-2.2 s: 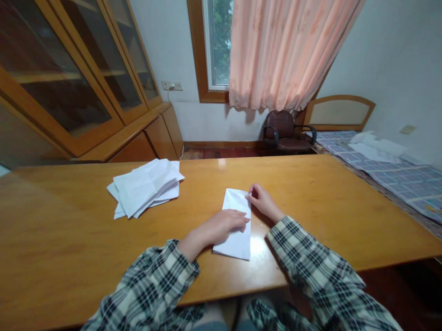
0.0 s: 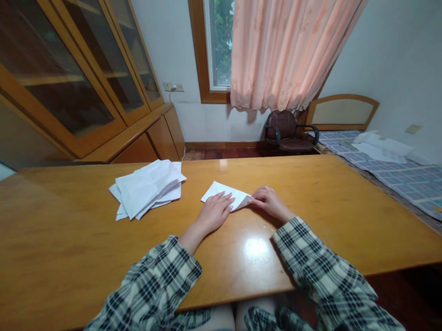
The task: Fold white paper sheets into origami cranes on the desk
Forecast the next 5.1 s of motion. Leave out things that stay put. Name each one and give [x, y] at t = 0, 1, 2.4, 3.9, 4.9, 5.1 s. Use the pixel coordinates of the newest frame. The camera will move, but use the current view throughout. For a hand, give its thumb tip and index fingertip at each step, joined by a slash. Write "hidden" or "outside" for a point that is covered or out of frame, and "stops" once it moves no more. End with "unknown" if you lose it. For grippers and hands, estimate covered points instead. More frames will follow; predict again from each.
right hand: [249, 201]/[250, 203] [249, 195]/[252, 196] [250, 200]/[252, 185] [259, 192]/[263, 198] [256, 188]/[258, 187] [260, 184]/[258, 185]

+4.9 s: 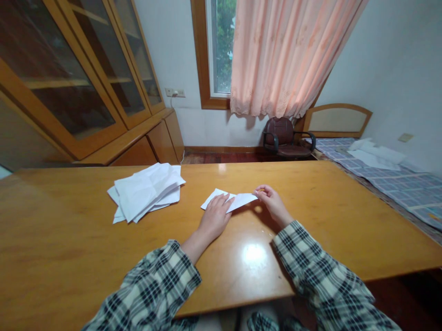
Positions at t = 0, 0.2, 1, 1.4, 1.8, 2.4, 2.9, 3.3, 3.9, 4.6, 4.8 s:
folded white paper sheet: [231, 199] [232, 196] [227, 191] [230, 193] [234, 194] [233, 203] [236, 204] [236, 207] [237, 207] [236, 206] [235, 204]
left hand: [230, 211]/[235, 199] [229, 208]/[235, 196] [214, 191]/[223, 188] [220, 193]/[228, 191] [228, 198]/[232, 193] [228, 198]/[228, 199] [215, 192]/[203, 178] [229, 207]/[234, 200] stops
right hand: [255, 192]/[257, 191] [258, 188]/[256, 189] [254, 190]/[252, 187] [251, 192]/[249, 189] [249, 195]/[249, 192] [248, 197]/[248, 198] [251, 195]/[252, 198] [250, 197]/[251, 200] [257, 196]/[252, 193] [253, 206]/[247, 205] [251, 207]/[248, 207]

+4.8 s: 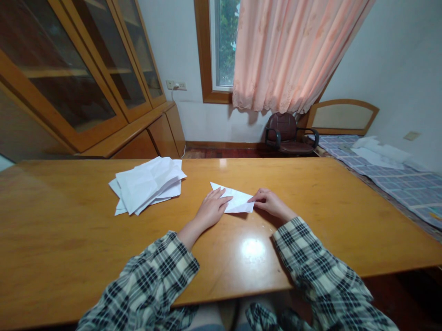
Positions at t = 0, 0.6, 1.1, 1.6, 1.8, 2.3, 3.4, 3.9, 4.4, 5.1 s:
left hand: [227, 203]/[232, 198] [231, 207]/[234, 200] [235, 210]/[235, 201] stops
right hand: [252, 202]/[248, 202] [250, 198]/[255, 205] [249, 197]/[255, 202] [249, 198]/[253, 199] [249, 198]/[253, 199] [244, 202]/[252, 195] [243, 203]/[251, 198] [247, 202]/[256, 198] [251, 201]/[262, 198] [256, 197]/[266, 198]

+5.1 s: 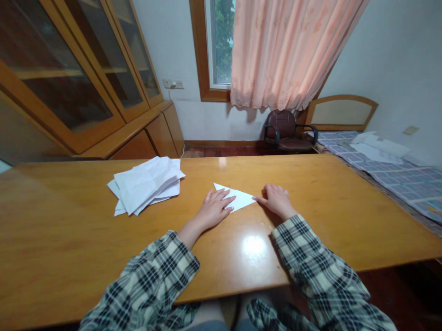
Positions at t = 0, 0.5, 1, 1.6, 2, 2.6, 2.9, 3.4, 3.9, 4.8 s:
folded white paper sheet: [237, 198] [237, 198] [236, 198] [234, 196] [232, 192] [227, 175] [225, 170] [231, 179] [232, 182] [234, 188]
left hand: [232, 208]/[235, 198] [232, 208]/[235, 198] [232, 209]/[235, 195] [233, 209]/[229, 187] [231, 203]/[219, 178] [221, 180]/[222, 182] [218, 174]/[217, 175] [223, 179]/[222, 179] [224, 180]/[224, 180] [228, 183]/[223, 174]
right hand: [255, 194]/[265, 195] [257, 195]/[266, 195] [256, 191]/[259, 193] [246, 197]/[248, 196] [248, 194]/[250, 195] [239, 184]/[244, 183] [237, 178]/[236, 175] [241, 179]/[235, 178] [237, 181]/[231, 179] [232, 189]/[231, 186]

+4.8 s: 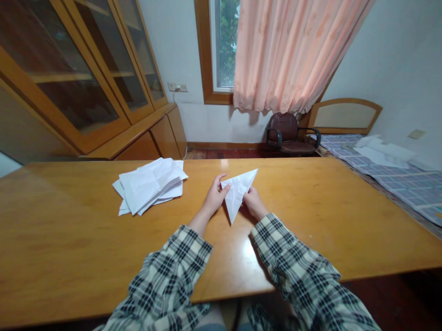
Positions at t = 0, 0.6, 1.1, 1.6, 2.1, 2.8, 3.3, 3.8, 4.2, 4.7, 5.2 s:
folded white paper sheet: [236, 190] [241, 184] [232, 188] [230, 187] [235, 185] [233, 186] [229, 182] [233, 185] [232, 186] [235, 190] [234, 192]
left hand: [231, 186]/[226, 176] [244, 199]/[236, 179] [231, 184]/[233, 184] [227, 181]/[229, 179] [229, 192]/[232, 182] [230, 183]/[233, 182] [231, 187]/[229, 180] [235, 186]/[233, 181] [232, 184]/[230, 181] [236, 189]/[234, 187] [230, 182]/[232, 185]
right hand: [234, 191]/[234, 188] [243, 185]/[242, 185] [239, 190]/[235, 180] [243, 191]/[235, 180] [249, 187]/[241, 179] [247, 190]/[238, 180] [247, 181]/[245, 173] [243, 181]/[242, 184] stops

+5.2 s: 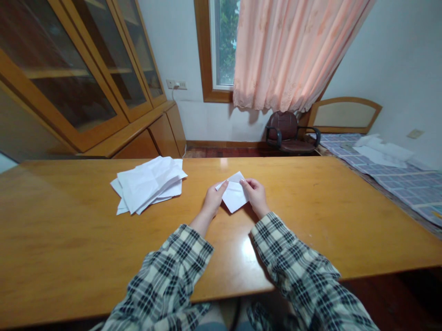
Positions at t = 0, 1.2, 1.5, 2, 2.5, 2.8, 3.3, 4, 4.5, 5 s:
folded white paper sheet: [233, 191] [229, 186] [229, 185] [233, 180] [231, 178] [229, 178] [226, 176] [227, 178] [229, 184] [227, 188]
left hand: [229, 181]/[231, 184] [215, 176]/[222, 181] [214, 175]/[220, 180] [229, 181]/[230, 183] [231, 183]/[230, 185] [228, 181]/[228, 180] [225, 180]/[224, 179] [227, 181]/[226, 180] [228, 186]/[225, 184] [219, 188]/[209, 175]
right hand: [242, 181]/[241, 185] [243, 180]/[241, 187] [243, 180]/[242, 188] [249, 177]/[246, 184] [247, 178]/[245, 184] [248, 177]/[244, 183] [246, 179]/[244, 175] [248, 179]/[243, 177] [245, 189]/[237, 183] [242, 191]/[234, 188]

